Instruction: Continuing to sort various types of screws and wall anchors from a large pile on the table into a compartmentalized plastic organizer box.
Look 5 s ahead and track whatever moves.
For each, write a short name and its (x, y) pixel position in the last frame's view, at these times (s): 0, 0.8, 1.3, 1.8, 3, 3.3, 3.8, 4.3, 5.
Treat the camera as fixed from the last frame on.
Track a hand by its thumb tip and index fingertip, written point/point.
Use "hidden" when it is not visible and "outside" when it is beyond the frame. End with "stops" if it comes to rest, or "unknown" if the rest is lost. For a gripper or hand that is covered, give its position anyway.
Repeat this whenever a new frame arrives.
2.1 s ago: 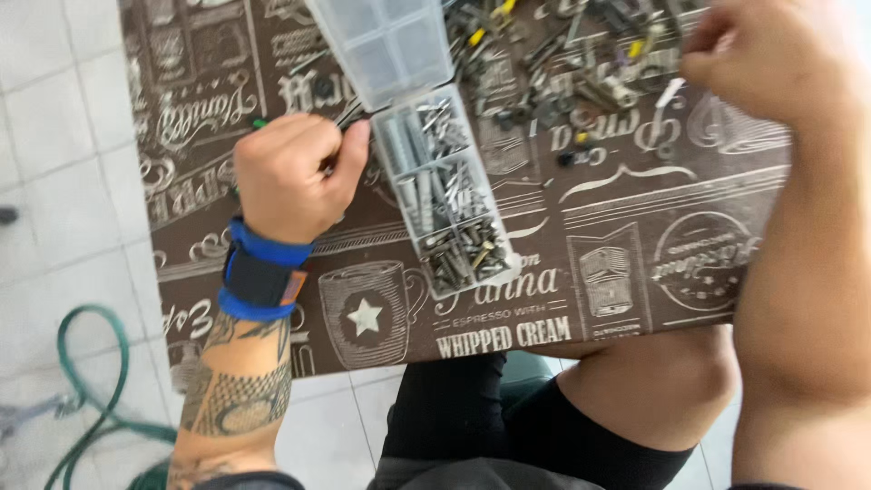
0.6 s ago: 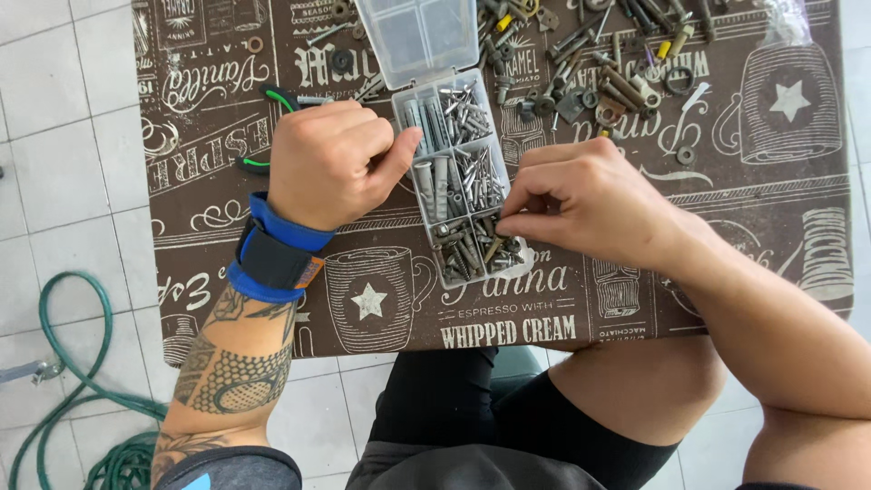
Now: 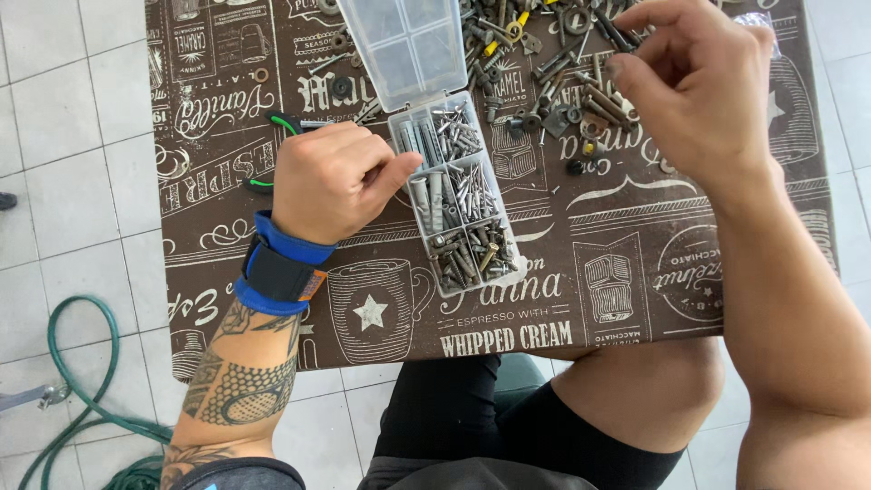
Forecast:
left hand: (418, 166)/(373, 186) (424, 241)/(399, 67) (434, 209)/(409, 196) (453, 216)/(412, 225) (443, 198)/(392, 211) (444, 193)/(394, 210) (448, 197)/(399, 211) (432, 195)/(376, 213) (166, 89)/(146, 82)
right hand: (622, 66)/(621, 41) (565, 110)/(543, 92) (564, 134)/(529, 104) (535, 155)/(513, 150) outside (789, 13)/(777, 79) (794, 32)/(784, 105) (793, 23)/(780, 87) (830, 10)/(799, 25)

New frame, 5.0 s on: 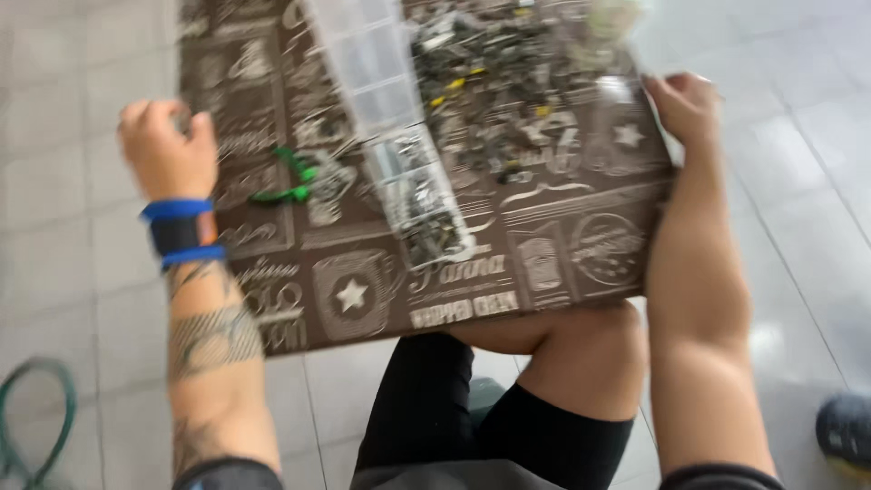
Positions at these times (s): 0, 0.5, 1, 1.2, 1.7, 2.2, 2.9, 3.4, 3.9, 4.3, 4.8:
left hand: (201, 117)/(188, 112) (214, 116)/(193, 115) (238, 134)/(203, 118) (237, 134)/(202, 120) (231, 129)/(201, 123) (215, 114)/(203, 122) (226, 121)/(202, 121) (237, 138)/(202, 124) stops
right hand: (658, 67)/(648, 80) (733, 43)/(661, 64) (674, 77)/(653, 76) (659, 65)/(657, 90) (644, 78)/(664, 90) (677, 50)/(678, 70) (640, 82)/(638, 98) (637, 83)/(639, 119) (638, 83)/(654, 121) stops

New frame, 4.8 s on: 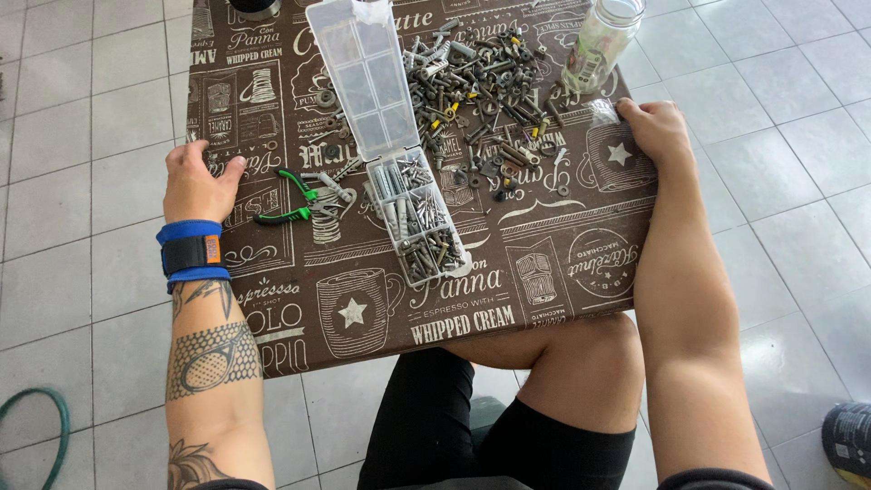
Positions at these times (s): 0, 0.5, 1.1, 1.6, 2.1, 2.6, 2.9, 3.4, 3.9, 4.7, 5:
left hand: (242, 164)/(206, 150) (241, 165)/(207, 151) (240, 166)/(206, 153) (240, 166)/(205, 153) (240, 166)/(205, 154) (225, 153)/(208, 155) (217, 149)/(207, 151) (222, 156)/(209, 157) (236, 168)/(214, 159) (291, 134)/(271, 181) (330, 152)/(309, 184)
right hand: (618, 106)/(632, 142) (619, 106)/(633, 142) (610, 106)/(616, 126) (612, 103)/(617, 127) (610, 108)/(624, 135) (611, 109)/(631, 135) (613, 110)/(630, 135) (611, 110)/(629, 136) (612, 106)/(630, 131) (567, 75)/(562, 67) (461, 126)/(455, 114)

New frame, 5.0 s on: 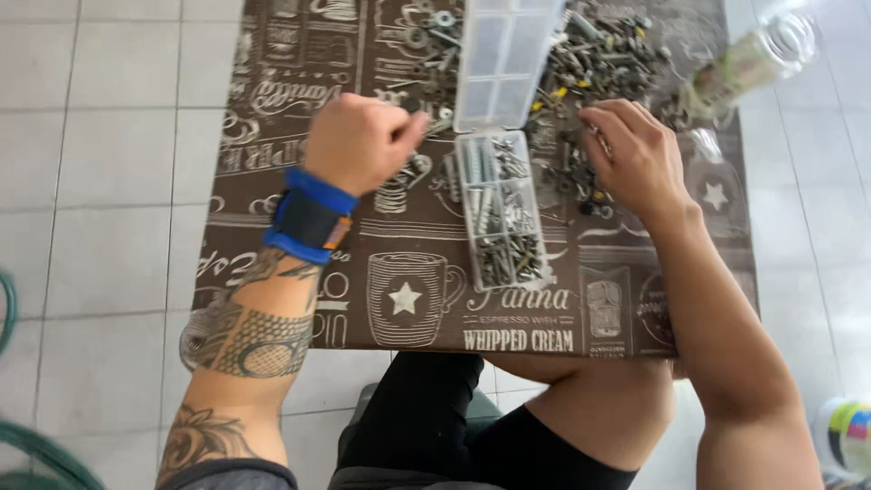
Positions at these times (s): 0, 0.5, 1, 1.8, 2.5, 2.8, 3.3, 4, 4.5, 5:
left hand: (429, 123)/(391, 152) (451, 151)/(403, 178) (449, 155)/(401, 180) (388, 73)/(381, 138) (623, 388)/(619, 372) outside outside outside outside (653, 454)/(715, 470)
right hand: (583, 135)/(582, 120) (560, 99)/(551, 97) (580, 98)/(570, 84) (576, 110)/(571, 92) (578, 105)/(576, 99) (579, 107)/(575, 102) (571, 116)/(569, 99) (574, 112)/(574, 100) (582, 103)/(581, 102) (578, 116)/(572, 100)

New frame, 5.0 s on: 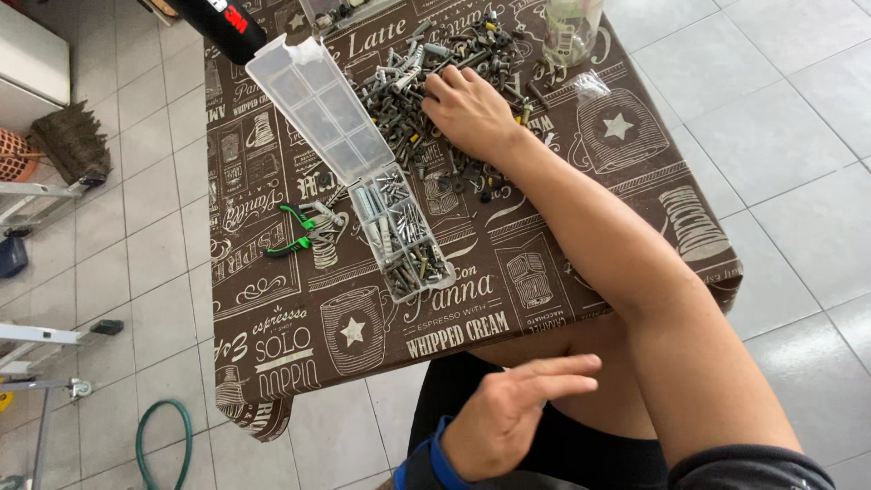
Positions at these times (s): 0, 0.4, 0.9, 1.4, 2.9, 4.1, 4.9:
small metal screw: hidden hidden hidden (431, 108) (423, 248) hidden hidden
left hand: (542, 395)/(593, 393) (485, 403)/(527, 378) (364, 282)/(384, 287) (338, 186)/(344, 195) (353, 190)/(351, 202) (283, 173)/(332, 190) (332, 182)/(337, 216)
right hand: (445, 120)/(433, 111) (424, 114)/(427, 103) (440, 91)/(435, 89) (438, 107)/(431, 105) (431, 264)/(427, 253) (488, 61)/(474, 60) (444, 135)/(417, 109)

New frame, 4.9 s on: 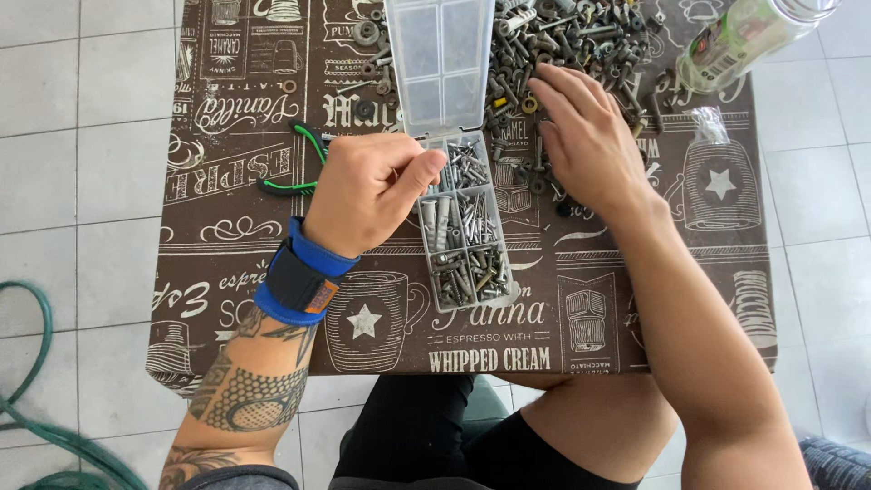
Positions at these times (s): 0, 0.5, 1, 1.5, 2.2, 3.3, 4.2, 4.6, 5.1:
left hand: (440, 166)/(410, 200) (445, 169)/(410, 203) (460, 169)/(438, 199) (458, 164)/(432, 197) (463, 175)/(433, 201) (461, 183)/(421, 211) (496, 221)/(469, 199) (481, 208)/(478, 188) (481, 211)/(482, 188)
right hand: (549, 129)/(534, 84) (560, 108)/(565, 87) (560, 101)/(558, 90) (519, 142)/(505, 131) (520, 139)/(513, 124) (561, 119)/(550, 112) (512, 190)/(505, 186) (501, 184)/(491, 217) (496, 199)/(492, 236)

